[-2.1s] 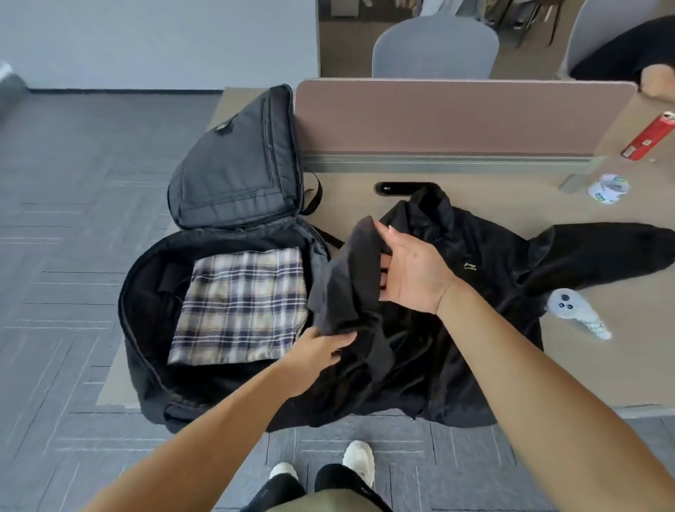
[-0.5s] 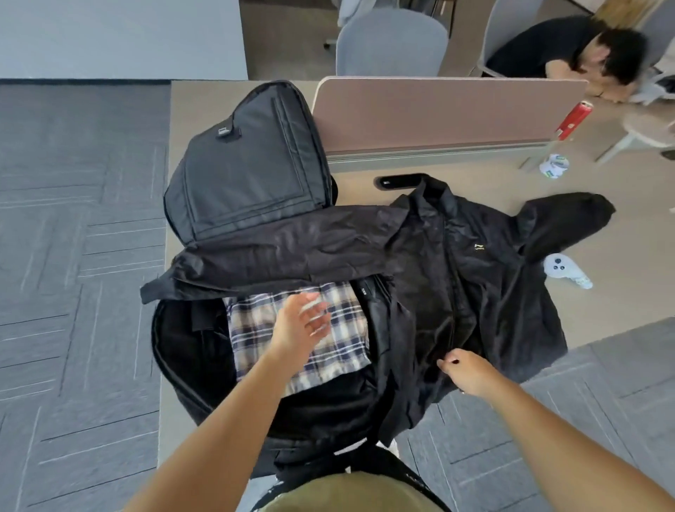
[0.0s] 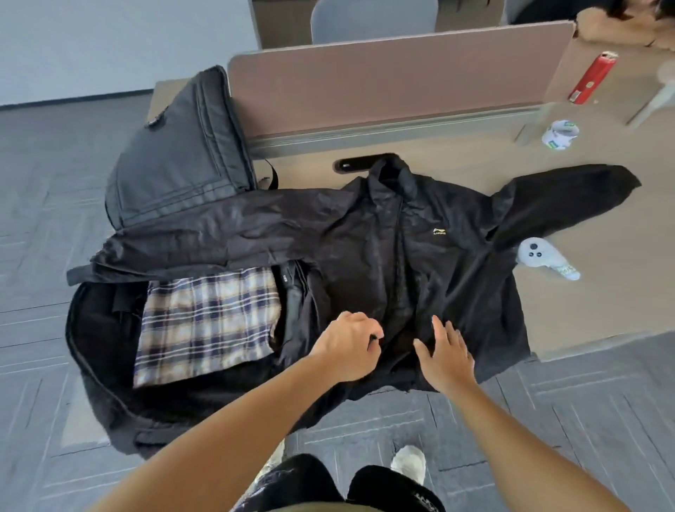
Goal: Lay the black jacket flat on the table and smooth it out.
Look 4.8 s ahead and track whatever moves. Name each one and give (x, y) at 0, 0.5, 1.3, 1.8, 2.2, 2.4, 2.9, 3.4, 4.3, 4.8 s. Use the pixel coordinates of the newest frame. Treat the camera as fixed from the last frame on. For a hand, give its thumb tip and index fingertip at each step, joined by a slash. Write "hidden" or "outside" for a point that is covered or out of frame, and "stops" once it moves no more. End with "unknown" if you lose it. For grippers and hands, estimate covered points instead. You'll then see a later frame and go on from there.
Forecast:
black jacket: (406, 274) (448, 275) (450, 274) (454, 277) (464, 282) (441, 287) (437, 282) (440, 283) (425, 263) (421, 253)
left hand: (374, 335)/(381, 328) (464, 345)/(442, 316) (452, 344)/(440, 314) (448, 350)/(449, 319) (441, 347)/(434, 347) (432, 335)/(416, 330) (442, 326)/(437, 319) (430, 309)/(431, 313) (394, 209)/(385, 220) (358, 161)/(358, 173)
right hand: (417, 339)/(434, 317) (518, 319)/(516, 306) (504, 348)/(506, 345) (527, 345)/(530, 350) (537, 361)/(545, 361) (487, 367)/(481, 354) (469, 342)/(459, 321) (468, 317)/(468, 326) (417, 176)/(424, 187) (427, 182)/(427, 199)

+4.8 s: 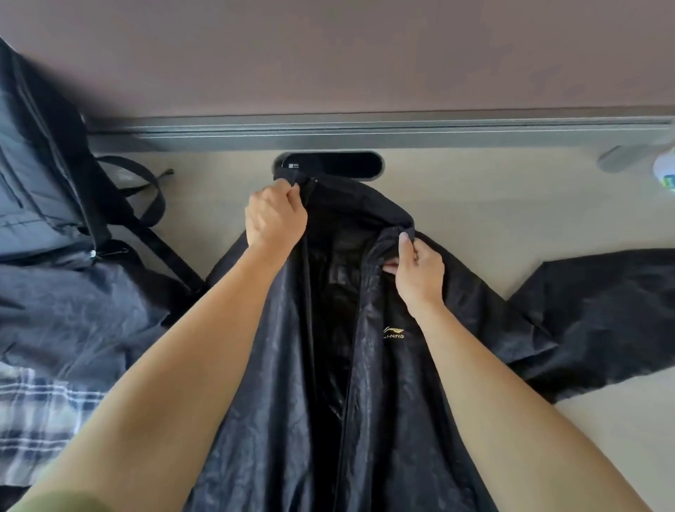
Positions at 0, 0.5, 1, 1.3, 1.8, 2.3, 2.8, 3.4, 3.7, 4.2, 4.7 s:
black jacket: (348, 369) (349, 358) (333, 342) (329, 338) (339, 343) (332, 340) (340, 337) (336, 328) (336, 329) (342, 332) (345, 328)
left hand: (289, 186)/(286, 206) (314, 259)/(286, 228) (307, 222)/(293, 223) (308, 185)/(302, 198) (325, 251)/(323, 222) (314, 235)/(320, 218) (338, 262)/(327, 242) (331, 262)/(325, 247) (326, 257)/(325, 249) (319, 219)/(309, 203) (296, 159)/(296, 161)
right hand: (401, 236)/(395, 263) (405, 185)/(405, 211) (353, 240)/(375, 234) (363, 242)/(383, 242) (374, 237)/(385, 236) (334, 200)/(338, 209) (387, 191)/(376, 175) (405, 162)/(404, 171) (391, 203)/(402, 185) (416, 204)/(408, 216) (416, 167)/(419, 159)

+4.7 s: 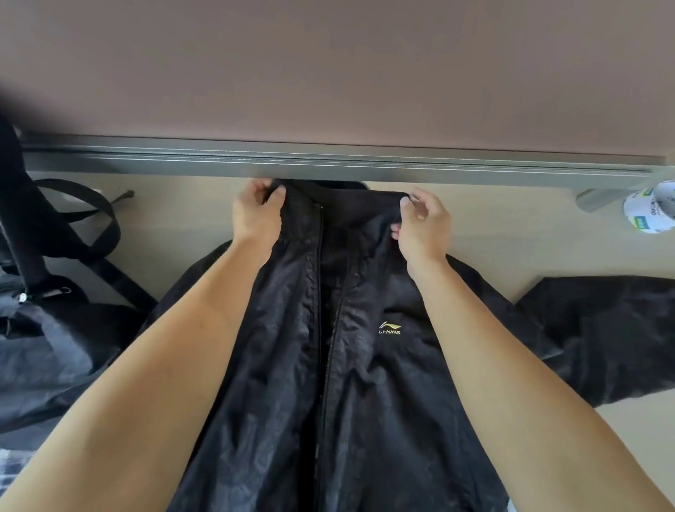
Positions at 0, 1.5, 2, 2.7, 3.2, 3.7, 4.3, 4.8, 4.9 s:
black jacket: (332, 375) (346, 389) (338, 387) (328, 387) (332, 384) (345, 403) (334, 433) (334, 466) (333, 460)
left hand: (279, 187)/(278, 189) (322, 274)/(320, 246) (318, 264)/(312, 231) (359, 298)/(353, 261) (349, 282)/(351, 241) (370, 369)/(333, 328) outside/(246, 477) outside outside
right hand: (407, 201)/(409, 191) (381, 248)/(377, 259) (358, 257)/(354, 248) (475, 277)/(464, 263) (565, 346)/(596, 330) (437, 379)/(436, 331) (373, 454)/(385, 395) outside/(360, 503) outside/(343, 494)

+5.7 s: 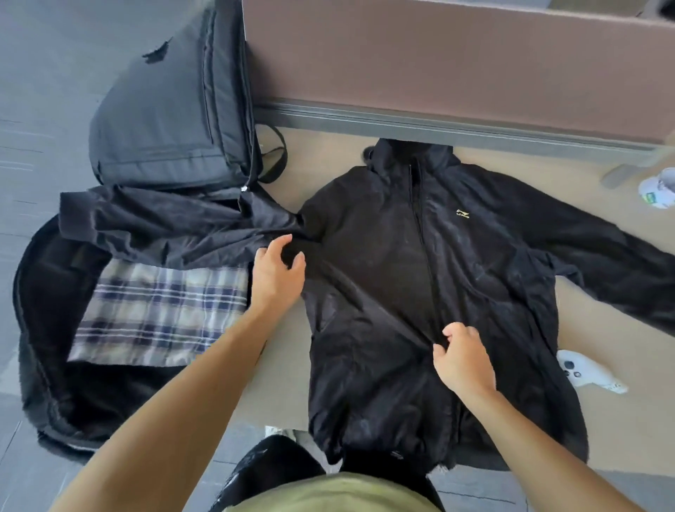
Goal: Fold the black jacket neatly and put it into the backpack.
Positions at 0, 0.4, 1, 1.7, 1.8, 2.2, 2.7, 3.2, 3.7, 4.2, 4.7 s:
black jacket: (432, 301) (407, 299) (380, 293) (293, 317) (239, 340) (271, 364) (407, 324) (441, 302) (430, 300) (430, 294) (430, 287)
left hand: (298, 251)/(286, 236) (156, 235)/(146, 227) (100, 227)/(90, 217) outside (12, 151)/outside (174, 136)/(153, 92) (327, 244)/(297, 199) (343, 282)/(325, 245) (304, 287)/(298, 244) (313, 279)/(314, 248) (303, 286)/(288, 254)
right hand: (437, 346)/(443, 335) (260, 274)/(266, 246) (272, 299)/(265, 302) (56, 174)/(90, 170) outside (127, 7)/(105, 62) (512, 63)/(495, 59) (551, 144)/(519, 176) (549, 246)/(545, 236) (549, 229)/(540, 221) (559, 199)/(557, 192)

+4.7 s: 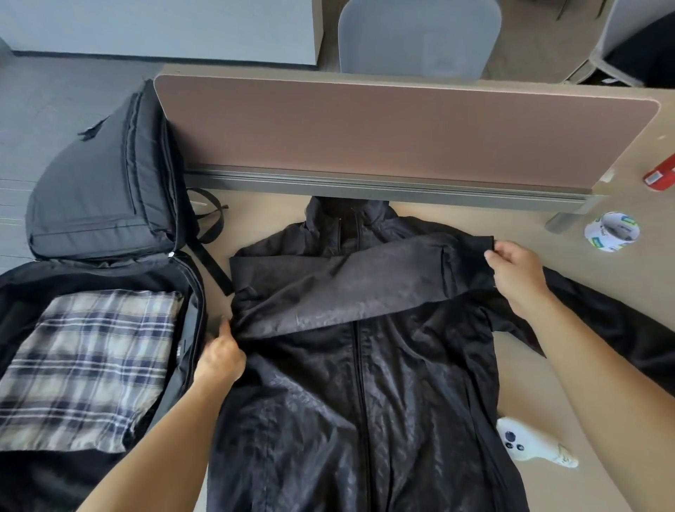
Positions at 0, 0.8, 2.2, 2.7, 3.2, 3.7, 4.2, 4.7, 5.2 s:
black jacket: (361, 348) (357, 345) (348, 345) (348, 340) (351, 335) (341, 367) (346, 374) (353, 390) (342, 413)
left hand: (232, 350)/(220, 315) (249, 270)/(230, 276) (313, 342)/(299, 307) (317, 378)/(300, 340) (312, 350)/(293, 316) (239, 455)/(212, 430) (219, 506)/(224, 481) outside outside
right hand: (486, 253)/(487, 245) (353, 323)/(357, 298) (389, 307)/(401, 282) (352, 362)/(358, 330) (356, 359)/(366, 325) (313, 428)/(331, 393) (338, 440)/(344, 442) (359, 456)/(373, 459) outside

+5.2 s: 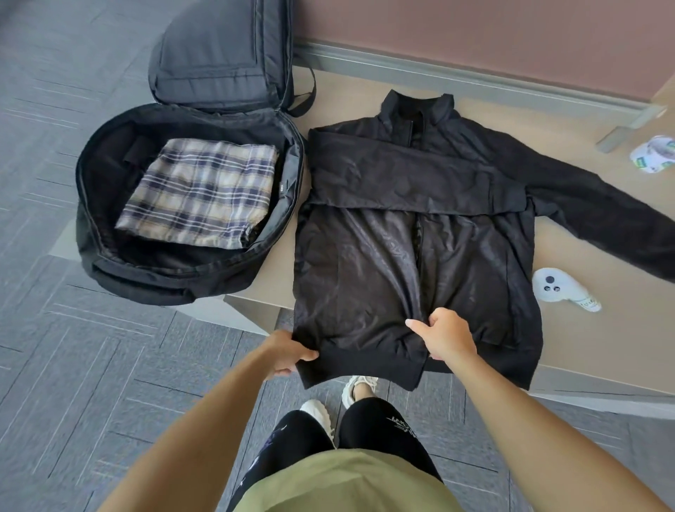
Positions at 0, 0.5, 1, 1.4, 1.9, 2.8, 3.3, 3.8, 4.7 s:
black jacket: (419, 238) (423, 230) (420, 224) (420, 222) (418, 221) (421, 214) (476, 212) (525, 199) (466, 211)
left hand: (319, 354)/(306, 350) (319, 237)/(312, 229) (299, 198)/(303, 197) (340, 186)/(336, 175) (355, 186)/(336, 162) (537, 229)/(530, 203) (581, 230)/(578, 206) (621, 125)/(579, 142) (453, 133)/(437, 130)
right hand: (410, 318)/(436, 331) (404, 248)/(412, 249) (399, 216)/(397, 208) (411, 201)/(411, 190) (419, 204)/(426, 189) (588, 213)/(588, 209) outside (577, 192)/(573, 166) (524, 212)/(495, 198)

